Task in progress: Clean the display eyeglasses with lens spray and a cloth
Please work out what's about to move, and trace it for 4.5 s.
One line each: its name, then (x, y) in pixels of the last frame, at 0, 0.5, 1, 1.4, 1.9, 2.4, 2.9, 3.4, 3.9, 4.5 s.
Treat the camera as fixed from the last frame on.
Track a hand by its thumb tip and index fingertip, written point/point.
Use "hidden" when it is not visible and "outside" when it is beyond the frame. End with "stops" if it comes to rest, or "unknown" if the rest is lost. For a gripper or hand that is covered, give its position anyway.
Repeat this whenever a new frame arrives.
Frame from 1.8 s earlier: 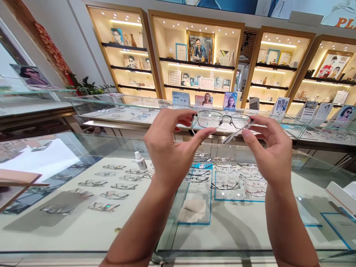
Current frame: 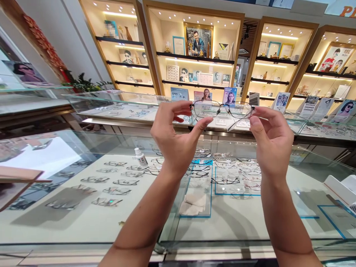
dark-rimmed eyeglasses: (222, 110) (225, 113) (228, 114) (223, 114) (221, 115) (222, 115) (222, 116) (220, 117) (218, 119) (225, 132)
left hand: (211, 121)/(192, 103) (217, 125)/(197, 106) (216, 122)/(194, 101) (218, 121)/(195, 100) (216, 123)/(192, 101) (218, 121)/(195, 105) (217, 123)/(194, 104) (219, 126)/(192, 106) (216, 122)/(193, 99) (215, 121)/(216, 115)
right hand: (251, 117)/(251, 107) (260, 112)/(253, 109) (264, 115)/(258, 104) (254, 116)/(252, 108) (252, 115)/(245, 112) (251, 112)/(246, 113) (249, 115)/(246, 112) (245, 115)/(244, 115) (247, 117)/(242, 119) (226, 134)/(222, 119)

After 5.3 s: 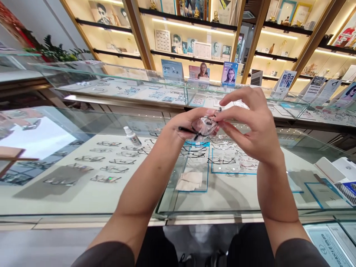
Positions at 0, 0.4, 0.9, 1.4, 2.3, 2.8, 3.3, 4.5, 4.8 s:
dark-rimmed eyeglasses: hidden (215, 135) (222, 158) (222, 161) (220, 155) stops
thin silver-rimmed eyeglasses: hidden hidden hidden hidden (213, 137) (208, 141) (210, 136) (207, 132) (216, 132)
right hand: (221, 119)/(214, 124) (222, 132)/(222, 136) (223, 149)/(223, 152) (221, 150)/(222, 153) (221, 137)/(219, 135) (212, 146)/(203, 140) (212, 140)/(211, 142) (220, 136)/(223, 141) (222, 134)/(223, 138)

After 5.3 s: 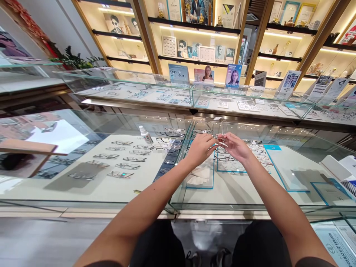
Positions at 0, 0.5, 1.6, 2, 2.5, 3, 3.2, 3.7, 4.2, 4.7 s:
thin silver-rimmed eyeglasses: (221, 135) (230, 132) (244, 124) (234, 128) (217, 141) (223, 131) (224, 131) (233, 127) stops
small white spray bottle: (146, 135) (146, 135) (141, 127) (195, 133) (204, 138) (209, 143) (210, 143) (141, 125) (142, 129) (143, 130)
left hand: (218, 145)/(217, 144) (217, 143)/(214, 144) (152, 130)/(144, 125) (191, 117)/(196, 130) (212, 134)/(205, 141) (219, 141)/(209, 146) (217, 140)/(210, 146) (148, 123)/(146, 122) (152, 130)/(147, 125) (153, 134)/(144, 129)
right hand: (226, 135)/(226, 138) (233, 129)/(233, 131) (245, 123)/(246, 125) (233, 131)/(233, 133) (214, 143)/(214, 146) (223, 137)/(223, 140) (224, 136)/(223, 139) (233, 130)/(233, 131) (236, 127)/(236, 129) (237, 128)/(236, 129)

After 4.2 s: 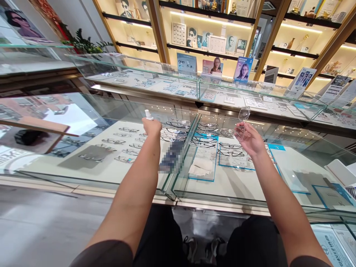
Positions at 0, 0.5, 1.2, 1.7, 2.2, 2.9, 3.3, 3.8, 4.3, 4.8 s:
thin silver-rimmed eyeglasses: (243, 122) (242, 122) (244, 121) (243, 121) (239, 123) (234, 124) (233, 125) (241, 108) (254, 79) (253, 81)
beige cleaning cloth: (201, 167) (201, 167) (201, 167) (201, 166) (213, 142) (225, 136) (225, 139) (237, 124) (255, 99) (254, 102)
left hand: (157, 119)/(153, 114) (159, 123)/(151, 118) (203, 161)/(202, 159) (207, 157)/(204, 158) (215, 128)/(207, 136) (223, 132)/(215, 138) (228, 138)/(224, 136) (241, 121)/(241, 116) (250, 92)/(257, 96) (252, 105)/(259, 95)
right hand: (243, 123)/(242, 124) (243, 124)/(242, 125) (244, 122)/(244, 124) (243, 122)/(243, 124) (239, 125)/(239, 127) (230, 128)/(230, 130) (227, 131)/(227, 133) (237, 105)/(234, 110) (254, 79)/(248, 87) (254, 82)/(249, 90)

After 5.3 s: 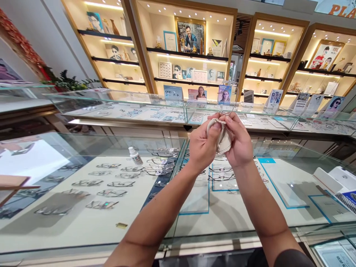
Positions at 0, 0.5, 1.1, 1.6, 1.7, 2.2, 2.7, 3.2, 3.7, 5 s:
thin silver-rimmed eyeglasses: (225, 112) (224, 113) (225, 121) (216, 122) (217, 122) (216, 124) (209, 119) (213, 123) (225, 119) (222, 121)
beige cleaning cloth: (221, 136) (222, 134) (211, 122) (209, 122) (209, 121) (210, 121) (204, 121) (206, 122) (186, 117) (185, 130)
left hand: (220, 122)/(226, 123) (230, 126)/(229, 124) (200, 106)/(216, 115) (213, 117)/(216, 124) (217, 123)/(218, 122) (222, 127)/(217, 123) (203, 107)/(209, 120) (218, 118)/(212, 115) (189, 102)/(194, 109) (218, 133)/(197, 107)
right hand: (224, 113)/(220, 121) (226, 112)/(222, 121) (225, 118)/(227, 124) (216, 126)/(219, 132) (215, 128)/(218, 132) (212, 132)/(210, 131) (204, 135)/(204, 135) (209, 130)/(209, 134) (222, 119)/(224, 124) (231, 128)/(237, 115)

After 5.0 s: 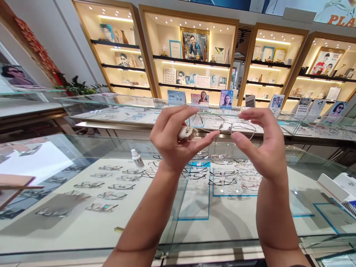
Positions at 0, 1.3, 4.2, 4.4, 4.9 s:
thin silver-rimmed eyeglasses: (224, 125) (220, 115) stops
beige cleaning cloth: (187, 133) (179, 127) hidden (179, 127) (182, 131)
left hand: (219, 137)/(199, 111) (209, 122)/(191, 107) unknown
right hand: (232, 132)/(238, 119) (238, 125)/(247, 111) (241, 125)/(245, 109) (239, 125)/(243, 109) (239, 125)/(243, 110)

